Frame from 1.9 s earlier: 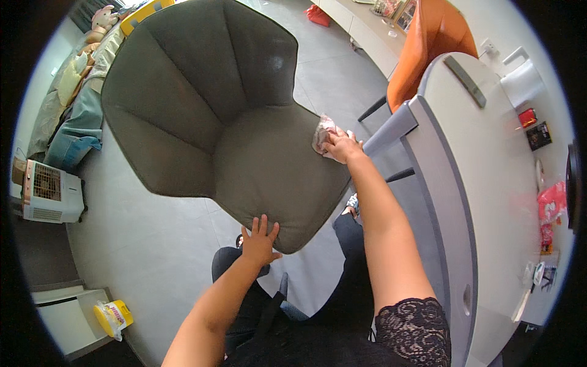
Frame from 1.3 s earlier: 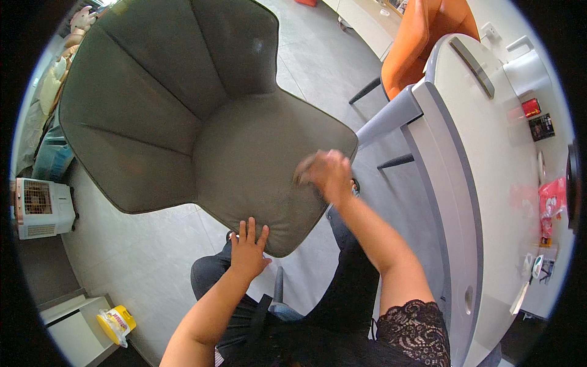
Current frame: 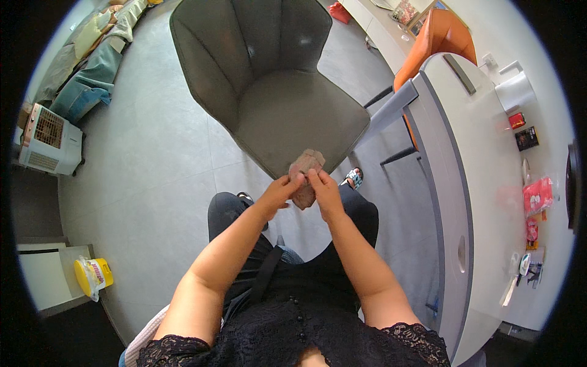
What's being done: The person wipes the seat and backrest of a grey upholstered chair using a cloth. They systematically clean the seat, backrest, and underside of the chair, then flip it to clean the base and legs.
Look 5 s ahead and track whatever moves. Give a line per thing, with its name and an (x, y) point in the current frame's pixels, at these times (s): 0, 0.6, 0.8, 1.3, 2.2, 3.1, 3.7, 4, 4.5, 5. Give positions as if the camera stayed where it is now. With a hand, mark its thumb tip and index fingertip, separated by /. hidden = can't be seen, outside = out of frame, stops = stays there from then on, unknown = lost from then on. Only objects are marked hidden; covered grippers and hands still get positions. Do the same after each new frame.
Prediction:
beige cloth with pink pattern: (305, 176) (301, 151) (292, 140) (291, 203) (316, 123) (313, 94) (309, 126) (330, 148) (313, 164) (315, 175)
left hand: (300, 178)/(299, 183) (265, 132)/(266, 144) (265, 149)/(254, 144) (259, 152)/(254, 136) (300, 106)/(300, 112) (301, 87)/(303, 77) (298, 147)/(292, 135) (308, 151)/(315, 157) (264, 141)/(273, 137) (275, 170)/(273, 154)
right hand: (308, 175)/(304, 172) (335, 137)/(340, 131) (314, 141)/(321, 127) (291, 203)/(287, 194) (336, 118)/(332, 121) (321, 87)/(323, 91) (315, 114)/(311, 122) (349, 132)/(334, 125) (361, 182)/(351, 178) (367, 173)/(360, 169)

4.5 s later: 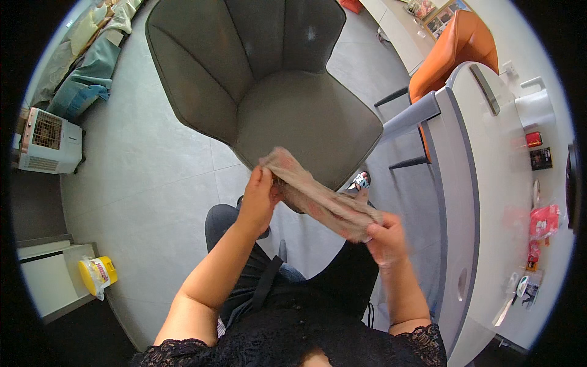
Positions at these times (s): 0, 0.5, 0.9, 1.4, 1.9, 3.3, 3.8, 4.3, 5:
beige cloth with pink pattern: (318, 198) (319, 212) (325, 163) (311, 176) (313, 175) (314, 122) (288, 98) (248, 119) (268, 190)
grey upholstered chair: (261, 92) (261, 92) (261, 92) (261, 92) (261, 92) (261, 92) (261, 92) (261, 92) (255, 108)
left hand: (263, 167)/(274, 159) (276, 203)/(273, 181) (258, 176)/(266, 164) (272, 152)/(271, 143) (299, 186)/(285, 170) (252, 172)/(242, 164) (258, 175)/(243, 164) (237, 168)/(227, 163) (206, 114)/(192, 116)
right hand: (369, 226)/(359, 216) (376, 213)/(370, 206) (394, 187)/(394, 182) (352, 169)/(355, 165) (337, 185)/(346, 182) (316, 136)/(310, 120) (292, 115)/(287, 104) (259, 133)/(243, 127) (279, 195)/(265, 196)

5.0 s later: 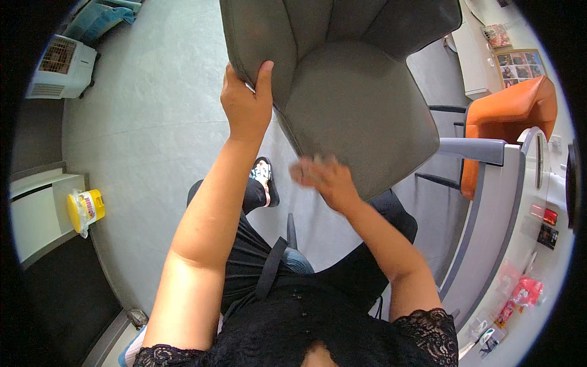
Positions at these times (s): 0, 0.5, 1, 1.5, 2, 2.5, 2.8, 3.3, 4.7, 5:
beige cloth with pink pattern: (307, 172) (303, 131) (303, 169) (355, 169) (335, 194) (405, 164) (407, 168) (379, 182) (348, 182) (288, 184)
grey upholstered chair: (335, 78) (340, 75) (358, 71) (338, 33) stops
left hand: (272, 63)/(249, 60) (273, 65)/(242, 50) (281, 74)/(250, 46) (324, 165)/(318, 136) (327, 150)/(332, 129) (322, 149)/(327, 128) (321, 150)/(326, 129) (318, 153)/(324, 134) (311, 140)/(309, 127) (261, 164)/(290, 160)
right hand: (318, 181)/(302, 178) (319, 148)/(298, 140) (306, 179)/(291, 173) (359, 187)/(355, 174) (337, 214)/(333, 204) (387, 175)/(403, 172) (409, 163)/(402, 163) (368, 181)/(382, 182) (345, 193)/(351, 178) (317, 203)/(311, 177)

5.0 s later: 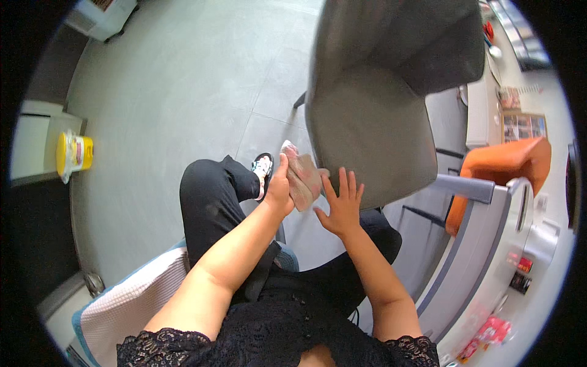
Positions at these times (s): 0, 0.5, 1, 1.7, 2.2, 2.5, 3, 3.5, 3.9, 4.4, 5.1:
beige cloth with pink pattern: (302, 178) (283, 141) (302, 97) (323, 12) outside (291, 50) outside outside (300, 87) (293, 116) (318, 202)
left hand: (282, 152)/(308, 157) (265, 126)/(281, 126) (304, 98)/(301, 93) (316, 16)/(324, 18) outside (294, 55)/(294, 50) outside outside (303, 93)/(301, 87) (289, 98)/(298, 107) (308, 184)/(316, 181)
right hand: (322, 203)/(324, 177) (319, 179)/(319, 153) (345, 139)/(363, 124) (346, 142)/(365, 127) (343, 141)/(362, 126) stops

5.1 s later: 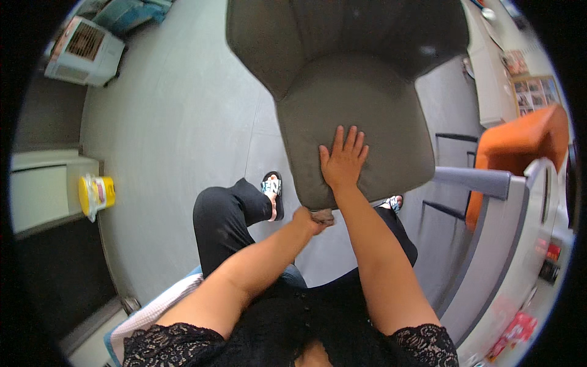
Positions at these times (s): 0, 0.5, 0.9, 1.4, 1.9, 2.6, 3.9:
beige cloth with pink pattern: (322, 217) (345, 227) (354, 167) (319, 152) (362, 181) (398, 87) (352, 202)
grey upholstered chair: (349, 83) (349, 83) (331, 76) (330, 71) (321, 55) (365, 47) (360, 68)
left hand: (310, 200)/(318, 195) (326, 210)/(334, 215) (305, 186)/(297, 182) (299, 188)/(297, 180) (258, 168)/(264, 167) (384, 175)/(386, 142) (384, 166)/(388, 135)
right hand: (324, 147)/(342, 128) (345, 238)/(351, 218) (350, 182)/(350, 164) (319, 167)/(314, 148) (362, 197)/(359, 186) (403, 87)/(398, 79) (370, 201)/(367, 192)

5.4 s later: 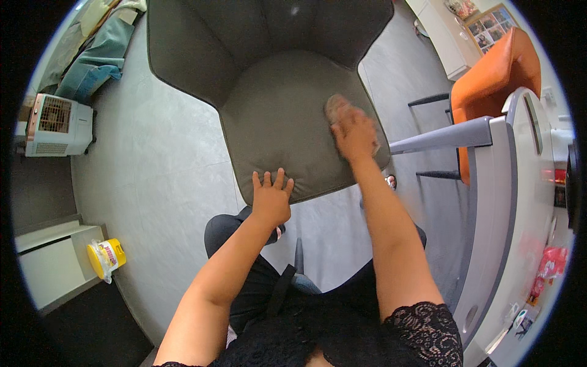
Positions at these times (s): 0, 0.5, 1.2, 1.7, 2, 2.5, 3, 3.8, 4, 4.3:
beige cloth with pink pattern: (339, 112) (340, 98) (288, 76) (282, 185) (294, 65) (315, 71) (307, 225) (300, 199) (344, 181) (361, 177)
grey upholstered chair: (280, 87) (274, 82) (277, 75) stops
left hand: (283, 201)/(290, 180) (258, 201)/(250, 170) (264, 201)/(256, 169) (263, 201)/(255, 171) (265, 200)/(257, 168) (260, 202)/(252, 170) (258, 199)/(250, 167) (251, 198)/(244, 164) (250, 196)/(242, 164) (252, 191)/(232, 161)
right hand: (335, 128)/(340, 112) (344, 111)/(341, 95) (296, 82)/(287, 69) (296, 182)/(280, 178) (299, 80)/(292, 68) (329, 86)/(320, 76) (312, 236)/(299, 231) (307, 193)/(308, 192) (353, 178)/(352, 173) (362, 175)/(361, 171)

